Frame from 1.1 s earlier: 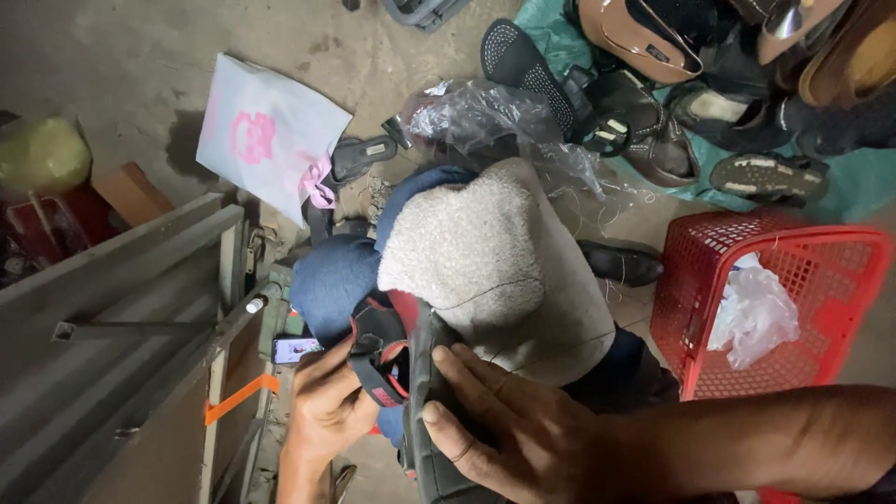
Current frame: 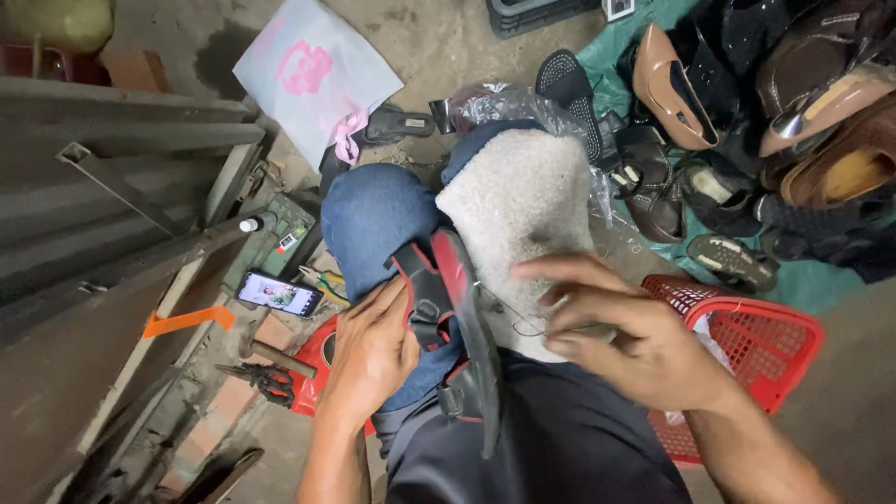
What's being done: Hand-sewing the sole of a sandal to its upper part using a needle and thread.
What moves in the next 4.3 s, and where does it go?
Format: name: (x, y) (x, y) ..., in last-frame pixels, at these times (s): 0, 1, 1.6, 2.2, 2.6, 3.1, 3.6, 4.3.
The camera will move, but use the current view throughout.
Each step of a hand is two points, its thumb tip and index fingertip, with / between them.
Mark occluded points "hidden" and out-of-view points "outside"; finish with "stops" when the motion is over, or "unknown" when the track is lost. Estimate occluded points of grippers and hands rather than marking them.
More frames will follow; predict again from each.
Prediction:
black and red sandal: (459, 329) (473, 330) (476, 337) (480, 340) (474, 339) (468, 330) stops
sewing awl with wooden handle: hidden hidden hidden hidden (397, 323) (365, 363) (354, 357) (353, 352)
black sewing thread: (515, 322) (496, 304) (515, 299) (553, 310) (579, 318) (532, 296) (486, 274) (536, 280)
left hand: (397, 329)/(421, 279) (416, 325)/(428, 306) (413, 336)/(425, 290) (407, 334)/(411, 314) (426, 323)/(400, 322) (393, 358)/(365, 375) (382, 346)/(360, 372) (387, 337)/(363, 367)
right hand: (551, 339)/(543, 341) (498, 296)/(498, 290) (538, 302)/(528, 238) (520, 317)/(458, 243) (510, 295)/(399, 255) (517, 312)/(496, 292) (532, 352)/(512, 305) (652, 308)/(643, 324)

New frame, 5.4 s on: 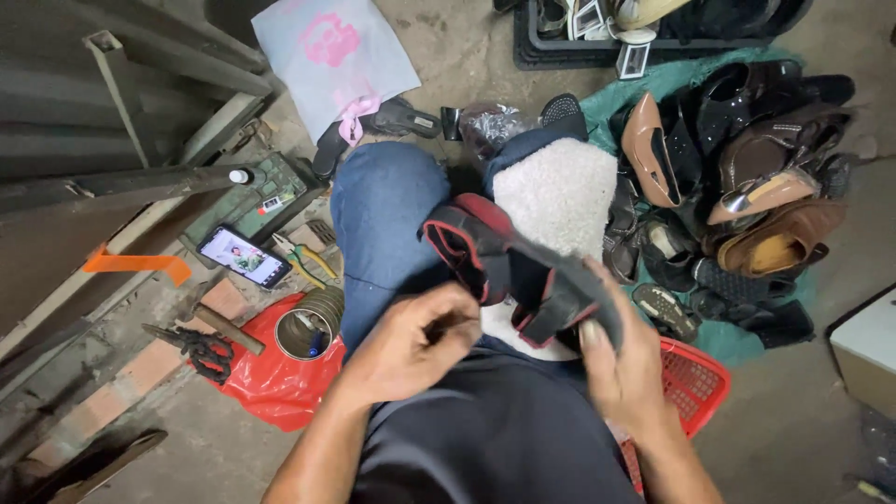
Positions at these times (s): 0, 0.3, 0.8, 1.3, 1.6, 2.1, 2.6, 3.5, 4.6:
black and red sandal: (521, 273) (532, 268) (545, 254) (547, 251) (544, 252) (544, 247) (509, 274) (488, 308) (492, 307)
sewing awl with wooden handle: (437, 329) (442, 314) (450, 291) (464, 268) (460, 275) (430, 286) (322, 316) (195, 351) (439, 299)
black sewing thread: hidden hidden hidden hidden hidden hidden (401, 252) (557, 259) (531, 291)
left hand: (474, 327)/(470, 333) (483, 319)/(462, 355) (455, 279)/(439, 288) (480, 280)/(469, 261) (480, 286)/(465, 275) (469, 287)/(476, 283) (142, 399)/(144, 393) (219, 334)/(205, 331) (444, 286)/(433, 307)
right hand: (583, 325)/(587, 268) (598, 281)/(581, 268) (620, 267)/(613, 300) (620, 266)/(616, 308) (618, 268)/(616, 310) (618, 277)/(615, 311) (520, 346)/(575, 330) (669, 264)/(681, 258) (612, 302)/(600, 318)

